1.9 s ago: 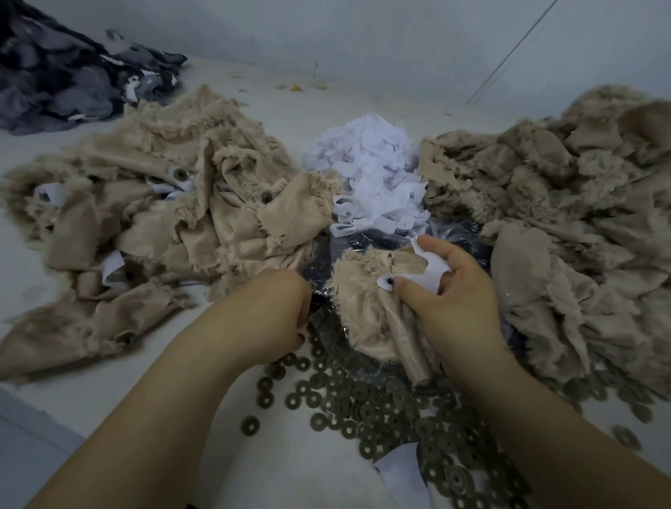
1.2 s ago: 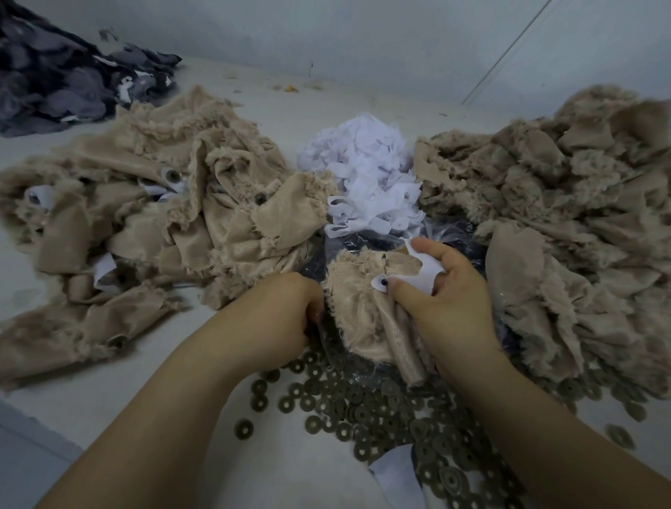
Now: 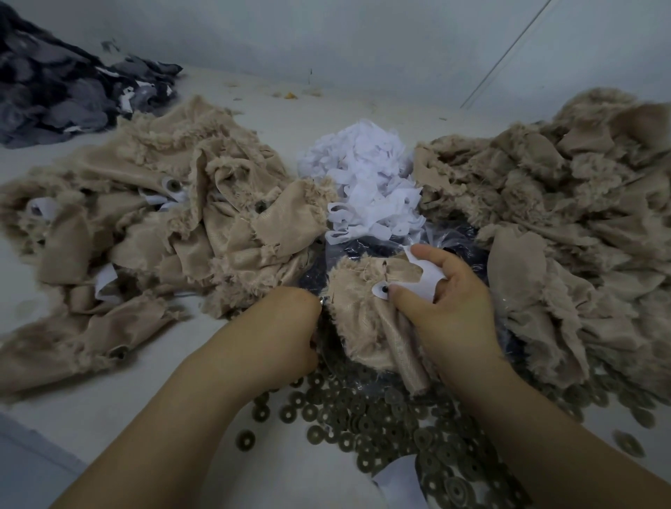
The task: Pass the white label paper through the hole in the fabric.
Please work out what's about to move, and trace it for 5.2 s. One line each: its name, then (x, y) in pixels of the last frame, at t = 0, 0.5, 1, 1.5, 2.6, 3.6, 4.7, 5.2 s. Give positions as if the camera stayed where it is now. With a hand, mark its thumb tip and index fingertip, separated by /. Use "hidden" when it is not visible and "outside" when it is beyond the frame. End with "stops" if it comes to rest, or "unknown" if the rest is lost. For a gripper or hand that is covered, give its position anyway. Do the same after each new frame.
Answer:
frayed beige fabric piece: (372, 320) (372, 322) (397, 336) (394, 331) (388, 328) (394, 333) (397, 319) (407, 304)
white paper label: (425, 281) (423, 282) (426, 279) (415, 277) (419, 271) (424, 279) (384, 330) (377, 324)
left hand: (307, 338)/(300, 338) (313, 316)/(323, 310) (378, 296)/(382, 290) (382, 292)/(384, 287) (387, 290)/(391, 266) (387, 295)/(381, 296) (372, 265)/(377, 275) (377, 246)/(382, 255)
right hand: (387, 285)/(411, 248) (383, 282)/(407, 244) (382, 281)/(410, 248) (391, 283)/(397, 259) (391, 277)/(389, 266) (391, 284)/(390, 253) (394, 250)/(369, 275) (415, 245)/(374, 247)

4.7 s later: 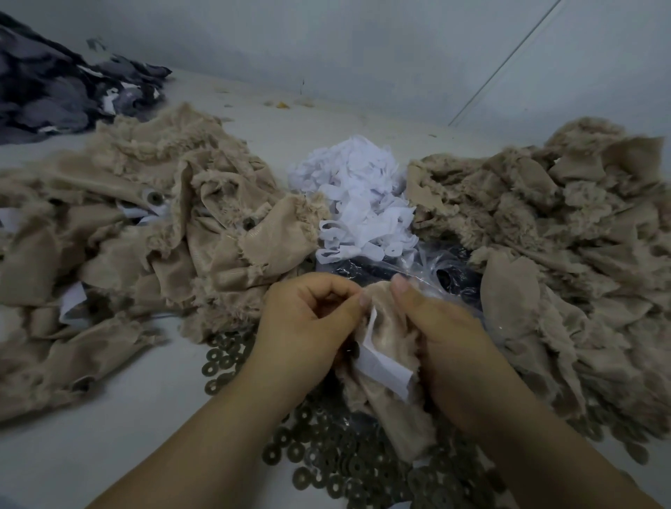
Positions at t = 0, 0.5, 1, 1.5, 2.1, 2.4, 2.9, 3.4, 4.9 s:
frayed beige fabric piece: (392, 352) (404, 336) (378, 336) (402, 301) (357, 340) (349, 347) (352, 336) (363, 331) (329, 311)
white paper label: (379, 363) (372, 358) (335, 323) (377, 323) (368, 352) (364, 361) (360, 359) (368, 352) (304, 288)
metal snap ring: hidden hidden (370, 292) (361, 298) (350, 305) (345, 316) hidden hidden (284, 283)
left hand: (366, 292)/(372, 303) (374, 275)/(379, 284) (361, 325)/(352, 335) (397, 329)/(395, 323) (328, 320)/(343, 278) (337, 319)/(338, 278) (362, 292)/(341, 293) (365, 276)/(364, 270) (304, 238)/(299, 257)
right hand: (391, 278)/(362, 301) (413, 274)/(369, 272) (411, 272)/(384, 258) (391, 295)/(363, 312) (389, 295)/(361, 285) (385, 302)/(359, 297) (385, 303)/(351, 292) (393, 303)/(362, 310) (414, 326)/(387, 315)

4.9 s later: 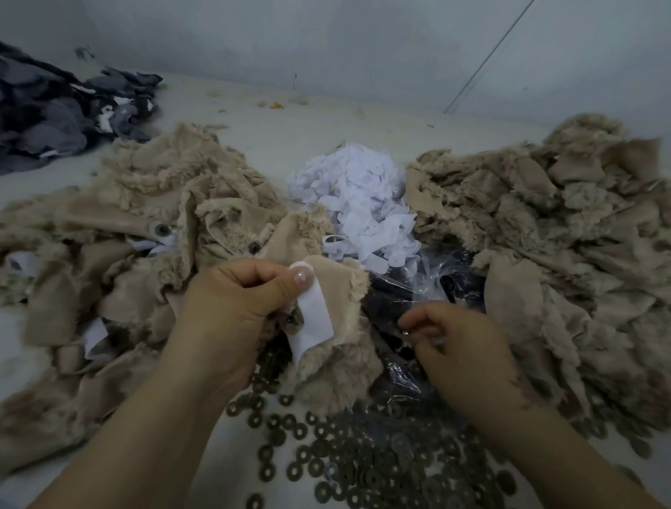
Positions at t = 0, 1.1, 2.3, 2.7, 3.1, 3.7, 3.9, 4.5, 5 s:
frayed beige fabric piece: (338, 341) (368, 361) (398, 345) (396, 350) (400, 356) (407, 361) (407, 364) (411, 354) (412, 356)
white paper label: (312, 320) (366, 338) (373, 349) (376, 352) (383, 362) (390, 357) (389, 360) (398, 349) (398, 345)
metal snap ring: (294, 317) (349, 329) hidden hidden hidden (372, 350) (374, 352) hidden hidden
small dark metal stud: (406, 334) (398, 321) hidden hidden hidden hidden hidden hidden hidden
left hand: (309, 275)/(305, 288) (376, 290)/(363, 299) (399, 310)/(383, 313) (402, 320)/(382, 322) (397, 324)/(385, 328) (402, 315)/(393, 321) (393, 317)/(392, 324) (402, 305)/(403, 308) (400, 314)/(410, 313)
right hand: (420, 337)/(394, 329) (390, 330)/(393, 317) (386, 331)/(381, 307) (382, 344)/(394, 353) (397, 320)/(398, 346) (411, 310)/(401, 327) (411, 313)/(400, 328) (417, 311)/(402, 320) (424, 291)/(410, 333)

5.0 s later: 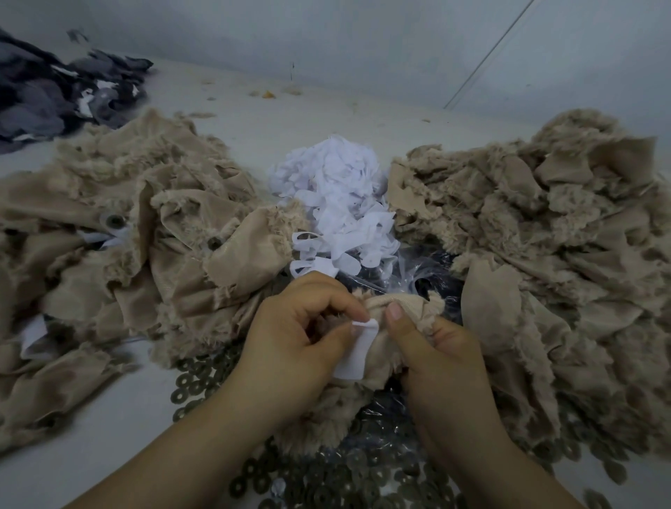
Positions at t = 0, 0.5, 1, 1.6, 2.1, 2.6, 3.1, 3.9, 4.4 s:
frayed beige fabric piece: (369, 367) (365, 370) (367, 372) (367, 369) (370, 368) (374, 348) (369, 345) (367, 351) (362, 355)
white paper label: (355, 355) (351, 357) (357, 355) (356, 352) (354, 358) (364, 375) (356, 378) (361, 389) (358, 386)
left hand: (358, 322)/(368, 321) (370, 323)/(366, 309) (368, 316)/(369, 312) (377, 317)/(370, 314) (364, 320)/(373, 313) (381, 327)/(364, 304) (359, 306)/(361, 316) (370, 315)/(367, 326) (359, 308)/(364, 313)
right hand: (386, 297)/(374, 340) (376, 320)/(367, 332) (371, 324)/(363, 337) (366, 318)/(368, 347) (380, 324)/(367, 326) (387, 315)/(382, 345) (380, 318)/(368, 317) (389, 317)/(378, 331) (375, 306)/(362, 298)

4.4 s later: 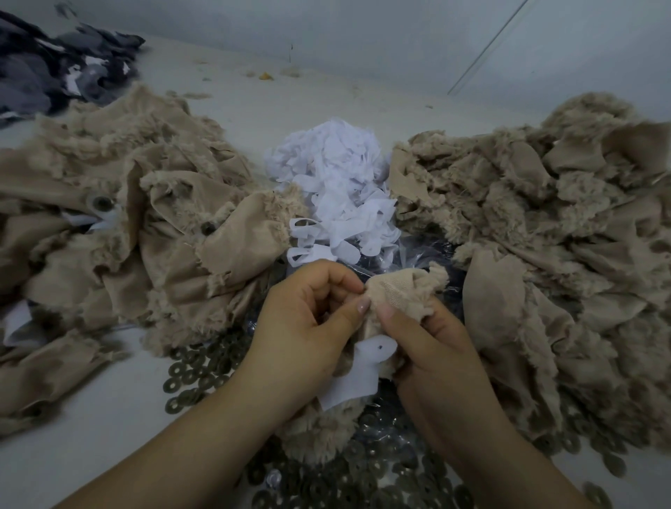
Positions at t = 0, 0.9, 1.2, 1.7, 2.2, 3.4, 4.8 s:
frayed beige fabric piece: (362, 346) (374, 354) (375, 353) (374, 355) (373, 368) (379, 369) (380, 361)
left hand: (359, 298)/(365, 302) (361, 300)/(371, 298) (362, 297)/(368, 299) (369, 305)/(373, 301) (373, 319)/(377, 307) (355, 315)/(367, 320) (352, 313)/(360, 325)
right hand: (376, 295)/(362, 287) (379, 327)/(370, 300) (377, 330)/(371, 315) (387, 325)/(373, 317) (381, 310)/(363, 314) (384, 310)/(372, 322) (380, 313)/(415, 369)

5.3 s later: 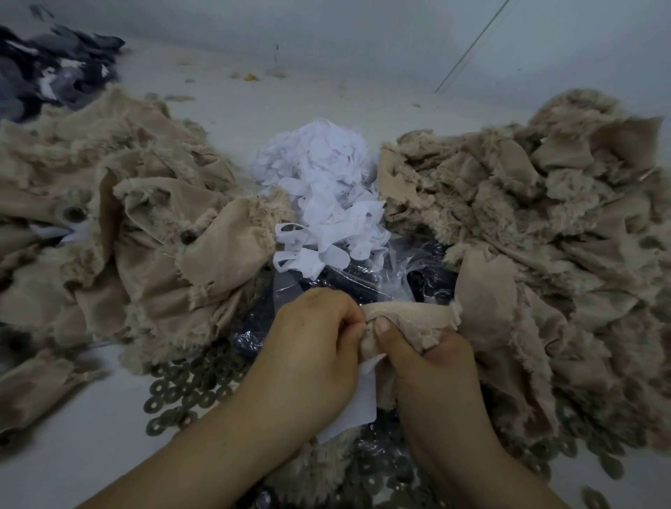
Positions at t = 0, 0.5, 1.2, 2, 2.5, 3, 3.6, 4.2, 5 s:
frayed beige fabric piece: (380, 373) (377, 367) (382, 365) (382, 369) (378, 373) (381, 373) (366, 374) (355, 388) (360, 386)
white paper label: (358, 404) (357, 397) (360, 400) (361, 393) (351, 402) (357, 399) (348, 375) (357, 362) (348, 366)
left hand: (351, 324)/(359, 335) (345, 310)/(352, 328) (349, 317)/(355, 329) (357, 315)/(349, 330) (345, 321)/(355, 333) (357, 322)/(373, 316) (339, 326)/(360, 314) (356, 369)/(371, 333) (374, 326)/(366, 327)
right hand: (376, 320)/(398, 374) (368, 317)/(393, 371) (375, 318)/(396, 369) (373, 314)/(376, 354) (371, 316)/(379, 354) (382, 311)/(409, 371) (376, 315)/(392, 353) (374, 317)/(387, 352) (367, 316)/(394, 361)

